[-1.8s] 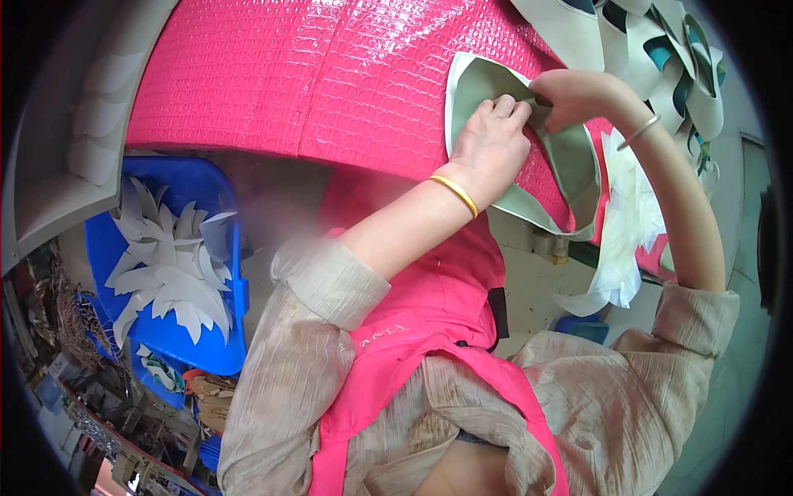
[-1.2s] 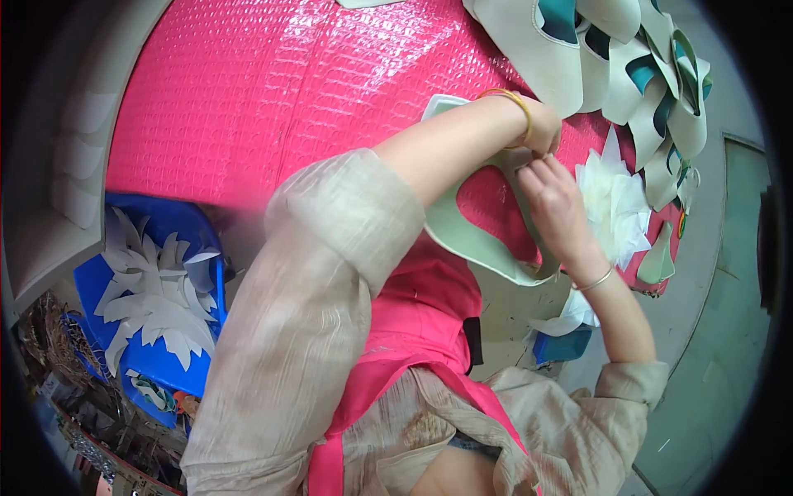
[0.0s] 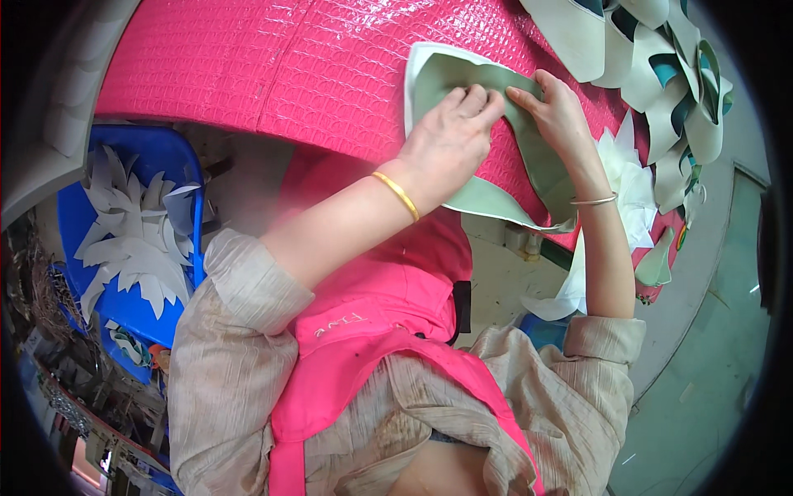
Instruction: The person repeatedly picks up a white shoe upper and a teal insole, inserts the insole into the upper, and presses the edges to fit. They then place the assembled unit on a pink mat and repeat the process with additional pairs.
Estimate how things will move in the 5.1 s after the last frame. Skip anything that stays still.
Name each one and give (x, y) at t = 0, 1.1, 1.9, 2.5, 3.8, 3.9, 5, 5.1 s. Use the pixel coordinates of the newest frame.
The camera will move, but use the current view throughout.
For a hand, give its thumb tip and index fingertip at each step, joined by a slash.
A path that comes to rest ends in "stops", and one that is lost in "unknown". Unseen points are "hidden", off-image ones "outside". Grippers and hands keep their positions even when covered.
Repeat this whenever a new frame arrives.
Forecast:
mint green shoe upper: (493, 77) (504, 108) (506, 113) (472, 92) (483, 66) (476, 63) (540, 161) (588, 173)
left hand: (479, 135)/(490, 110) (494, 140)/(509, 126) (484, 144)/(509, 124) (412, 95)/(439, 64) (473, 26)/(472, 42) (473, 29)/(469, 41) (456, 314)/(457, 293) (523, 314)/(527, 289)
right hand: (507, 89)/(534, 94) (538, 189)/(555, 140) (517, 205)/(518, 157) (512, 182)/(519, 105) (448, 237)/(461, 238) (452, 276)/(465, 244) (596, 178)/(578, 154) (587, 282)/(588, 230)

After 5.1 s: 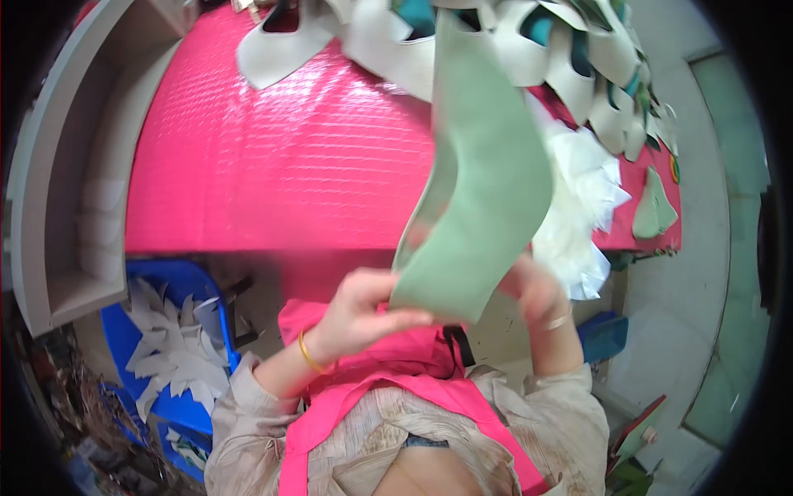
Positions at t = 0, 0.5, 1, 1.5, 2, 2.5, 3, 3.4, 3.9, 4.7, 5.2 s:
mint green shoe upper: (489, 174) (690, 201) (653, 199) stops
white shoe upper with teal lining: outside outside outside outside outside outside (371, 201) (334, 157) (340, 136) stops
left hand: (434, 319)/(435, 298) (468, 269)/(475, 248) (397, 114)/(397, 96) outside (496, 16)/outside (453, 14)/(487, 61) (335, 187)/(351, 115) (290, 119)/(299, 101) (530, 165)/(538, 158) (539, 196)/(554, 185) (551, 184)/(561, 172)
right hand: (478, 269)/(464, 225) (665, 191)/(666, 202) (652, 175)/(664, 163) outside unknown

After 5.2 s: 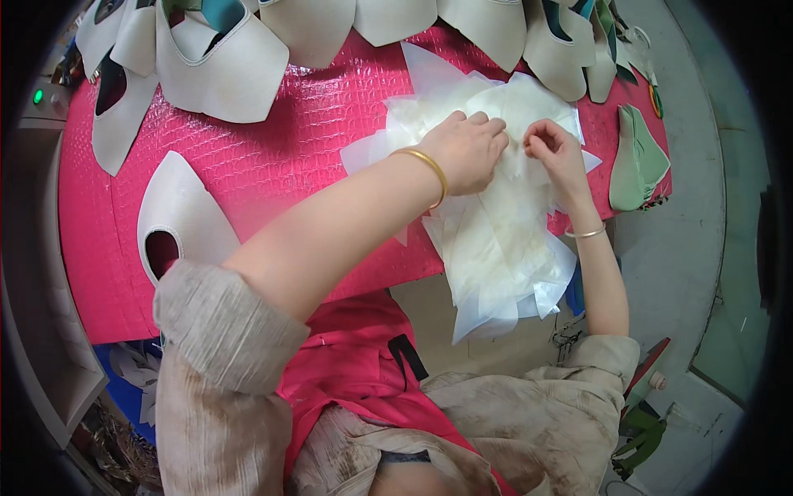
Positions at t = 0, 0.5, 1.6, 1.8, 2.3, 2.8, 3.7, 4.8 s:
white shoe upper with teal lining: (181, 211) (181, 211) (193, 240) (175, 221) (173, 284) (173, 290) (161, 287) (105, 279)
white triangular toe reinforcement piece: (527, 130) (555, 106) (276, 222) (182, 203) (156, 265) (151, 268) (151, 259) (91, 279)
left hand: (479, 166)/(494, 145) (471, 152)/(488, 131) (170, 195)/(191, 209) (156, 226)/(153, 208) (151, 280)/(169, 280) (155, 274)/(163, 285) (178, 296)/(165, 263) (72, 299)/(73, 300)
right hand: (525, 140)/(525, 134) (583, 131)/(581, 132) (280, 229)/(279, 229) (211, 187)/(204, 193) (175, 245)/(169, 214) (180, 237)/(169, 225) (206, 290)/(177, 248) (154, 177)/(144, 156)

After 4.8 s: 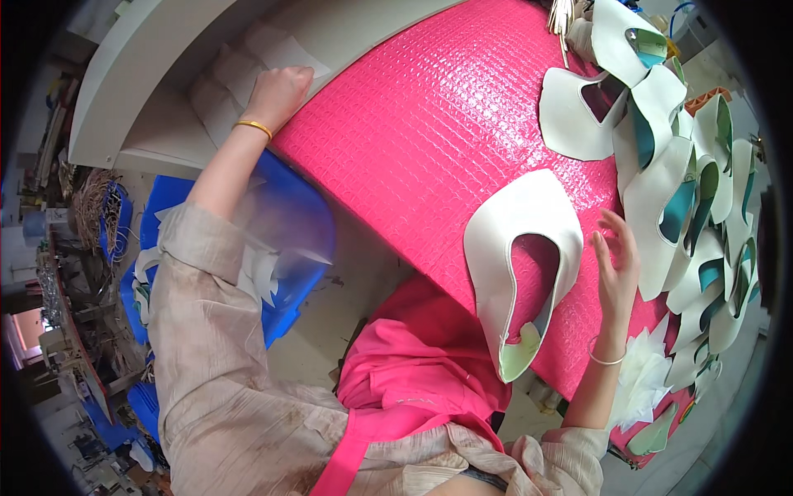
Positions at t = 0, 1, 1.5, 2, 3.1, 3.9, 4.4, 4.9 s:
white shoe upper with teal lining: (527, 221) (527, 221) (604, 253) (638, 245) (654, 253) (610, 235) (588, 226) (602, 228)
white triangular toe reinforcement piece: (530, 201) (530, 201) hidden hidden hidden (642, 219) (621, 189) (628, 189)
long white reinforcement strip: (287, 56) (535, 112) (679, 351) (693, 366) (707, 299) (613, 322) (575, 323) (588, 309)
left hand: (304, 77)/(302, 78) outside (582, 363)/(568, 349) (639, 318)/(660, 343) (757, 248)/(732, 264) (550, 328)/(562, 316) (571, 313)/(577, 282) (556, 323)/(564, 295)
right hand: (598, 233)/(606, 212) (563, 159)/(542, 104) (684, 366)/(696, 336) (673, 370)/(703, 341) (640, 303)/(687, 296) (650, 295)/(654, 286) (592, 279)/(597, 269) (620, 270)/(622, 246)

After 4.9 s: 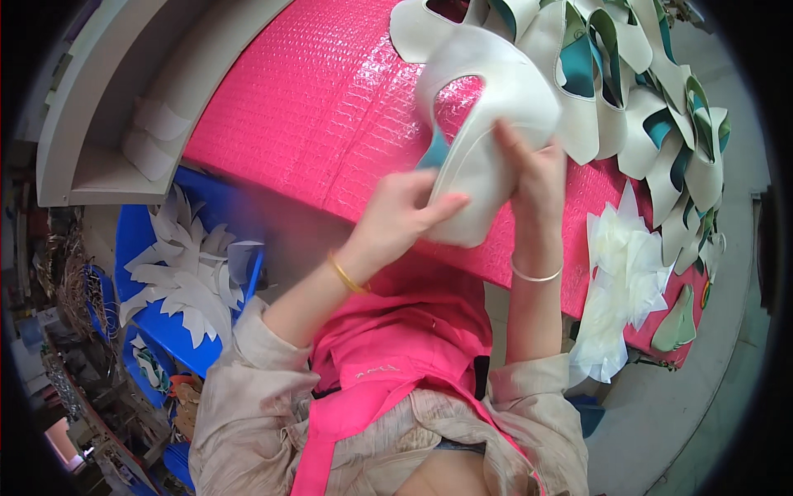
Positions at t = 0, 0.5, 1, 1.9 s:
white shoe upper with teal lining: (489, 105) (505, 118) (475, 125) (482, 122)
white triangular toe reinforcement piece: (477, 47) (523, 57) hidden hidden
long white reinforcement strip: (477, 167) (489, 175) (481, 125) (490, 136)
left hand: (457, 202)/(460, 174) (455, 199)/(457, 204) (424, 84)/(448, 95) (476, 208)/(478, 189)
right hand: (502, 120)/(504, 104) (543, 89)/(533, 88) (456, 191)/(468, 154) (540, 159)/(505, 156)

